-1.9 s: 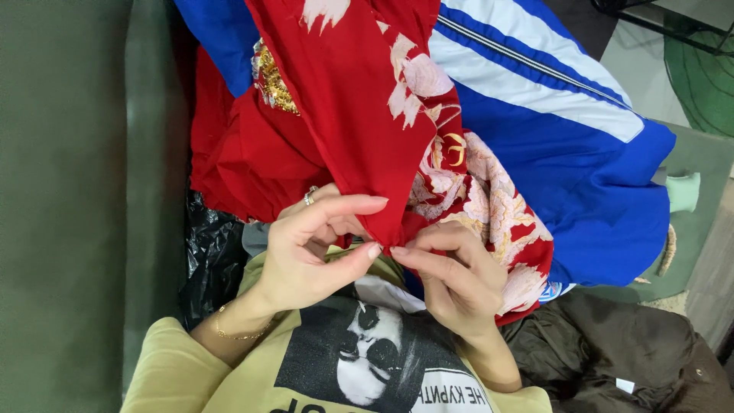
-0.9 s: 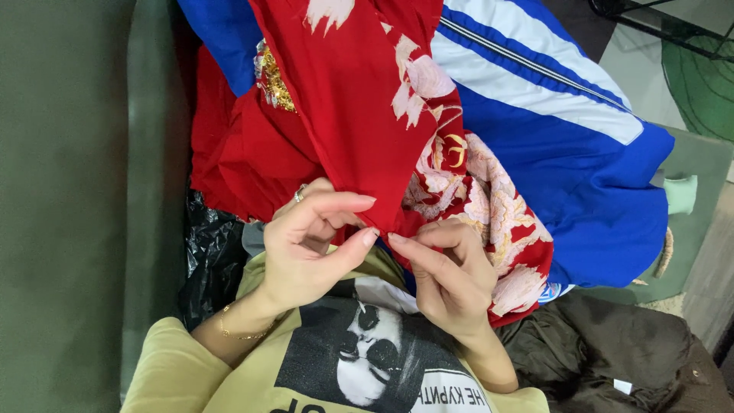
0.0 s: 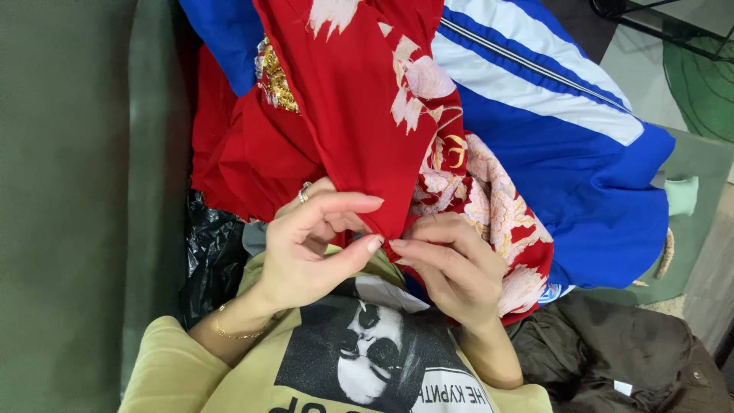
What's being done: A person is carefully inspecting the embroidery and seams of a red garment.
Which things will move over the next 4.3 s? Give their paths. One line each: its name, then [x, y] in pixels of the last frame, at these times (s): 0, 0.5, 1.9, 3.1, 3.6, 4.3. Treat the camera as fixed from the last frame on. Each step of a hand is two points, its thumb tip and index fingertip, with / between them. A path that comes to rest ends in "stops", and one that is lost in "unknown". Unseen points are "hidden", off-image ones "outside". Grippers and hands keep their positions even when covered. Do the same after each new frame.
red embroidered floral garment: [365, 143] [363, 143] [370, 139] [371, 150] [371, 151] [359, 129]
left hand: [374, 239]/[373, 198] [380, 241]/[378, 190] [385, 214]/[386, 212] [349, 183]/[384, 222] [348, 181]/[381, 227] [411, 228]/[427, 207]
right hand: [401, 246]/[396, 245] [409, 236]/[396, 242] [540, 117]/[535, 131] unknown

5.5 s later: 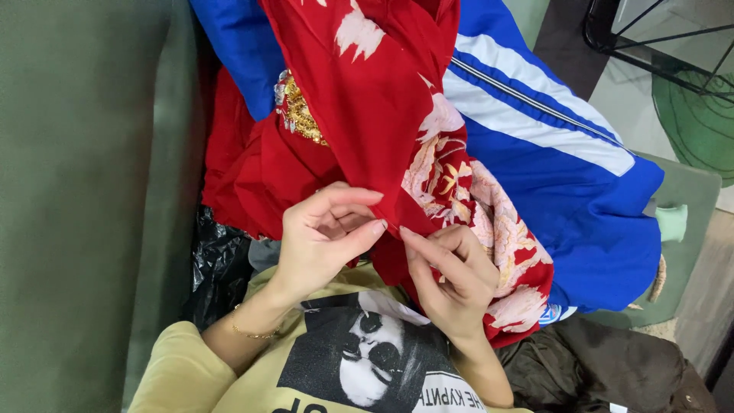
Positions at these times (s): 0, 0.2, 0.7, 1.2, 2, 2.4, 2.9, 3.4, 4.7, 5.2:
left hand: [382, 227]/[379, 193] [386, 231]/[384, 198] [388, 238]/[385, 209] [387, 240]/[386, 208] [386, 242]/[383, 212] [387, 248]/[385, 209] [385, 250]/[386, 203] [379, 234]/[380, 202] [380, 247]/[382, 204] [376, 230]/[374, 205]
right hand: [410, 240]/[405, 234] [416, 244]/[409, 237] [410, 252]/[406, 241] [420, 257]/[404, 242] [419, 258]/[404, 245] [417, 260]/[401, 247] [414, 254]/[399, 252] [407, 248]/[399, 246] [410, 245]/[397, 248] [409, 243]/[397, 240]

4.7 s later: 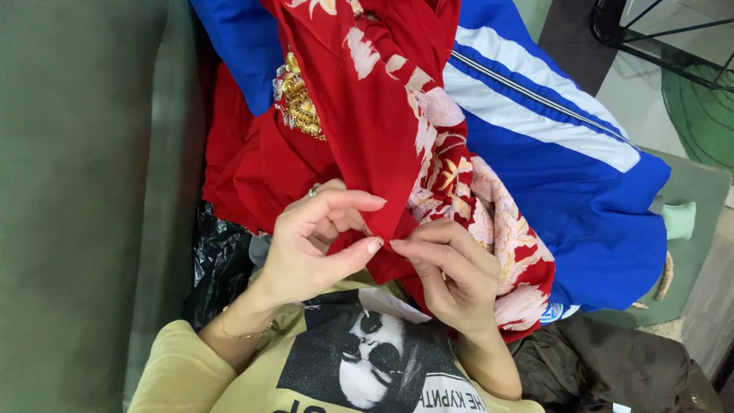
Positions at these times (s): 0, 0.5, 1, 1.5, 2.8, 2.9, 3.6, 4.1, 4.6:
left hand: [378, 243]/[379, 200] [374, 226]/[372, 201] [371, 231]/[370, 196] [370, 236]/[368, 196] [369, 229]/[368, 199] [372, 233]/[370, 198] [372, 236]/[370, 200] [369, 228]/[369, 200] [369, 237]/[369, 197]

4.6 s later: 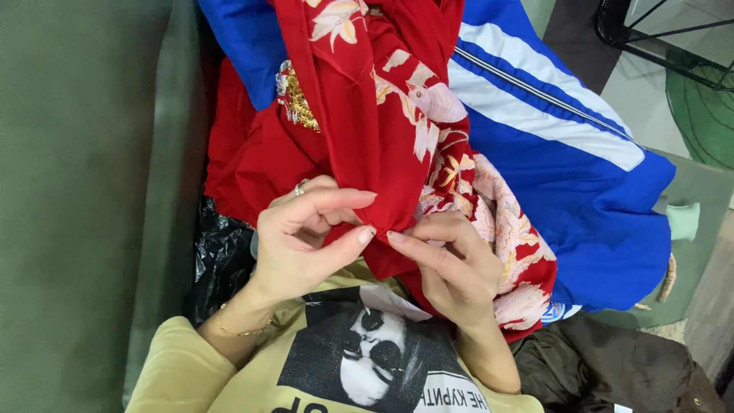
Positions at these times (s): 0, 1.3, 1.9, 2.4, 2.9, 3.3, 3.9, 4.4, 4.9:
red embroidered floral garment: [373, 149] [380, 151] [376, 156] [380, 153] [380, 151] [381, 141] [390, 149] [439, 139] [407, 147]
thin sewing needle: hidden [521, 148] [530, 103] hidden hidden hidden hidden hidden hidden
left hand: [371, 233]/[371, 193] [401, 231]/[405, 202] [384, 223]/[380, 233] [367, 187]/[383, 228] [388, 215]/[384, 220] [419, 237]/[427, 226] outside outside [403, 207]/[417, 190]
right hand: [414, 232]/[394, 239] [539, 130]/[535, 160] [550, 95]/[559, 102] unknown

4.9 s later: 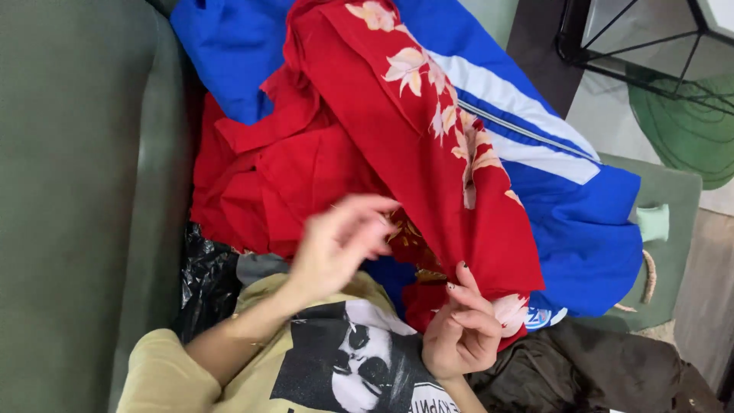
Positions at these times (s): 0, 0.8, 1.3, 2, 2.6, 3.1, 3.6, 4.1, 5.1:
left hand: [375, 216]/[388, 200] [393, 245]/[388, 203] [399, 247]/[401, 215] [398, 254]/[402, 216] [395, 256]/[396, 218] [394, 245]/[395, 210] [391, 242]/[394, 215] [390, 246]/[391, 214] [383, 228]/[381, 215]
right hand: [457, 318]/[459, 317] [419, 252]/[417, 241] [426, 261]/[424, 245] [435, 267]/[415, 254] [417, 265]/[410, 255] [416, 262]/[415, 247] [419, 261]/[411, 249] [409, 262]/[407, 252] [412, 256]/[408, 240]

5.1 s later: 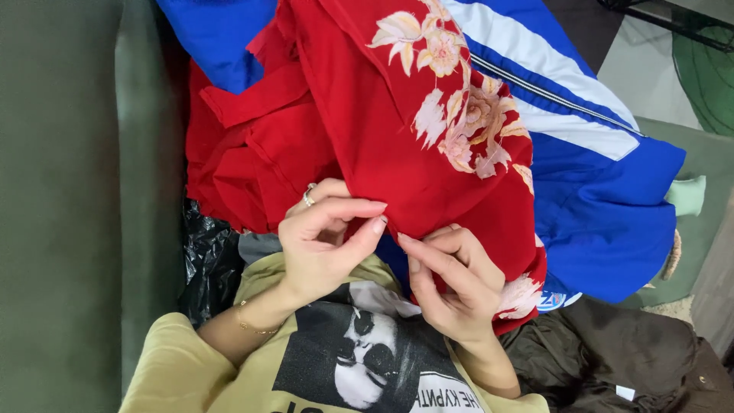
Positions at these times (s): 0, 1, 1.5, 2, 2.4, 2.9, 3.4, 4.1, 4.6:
left hand: [381, 219]/[379, 206] [383, 239]/[383, 188] [386, 240]/[386, 194] [388, 226]/[383, 179] [376, 216]/[373, 181] [378, 232]/[378, 188] [381, 238]/[381, 193] [375, 215]/[374, 181] [379, 228]/[378, 187]
right hand: [412, 252]/[408, 236] [412, 243]/[402, 246] [408, 237]/[402, 243] [413, 230]/[406, 229] stops

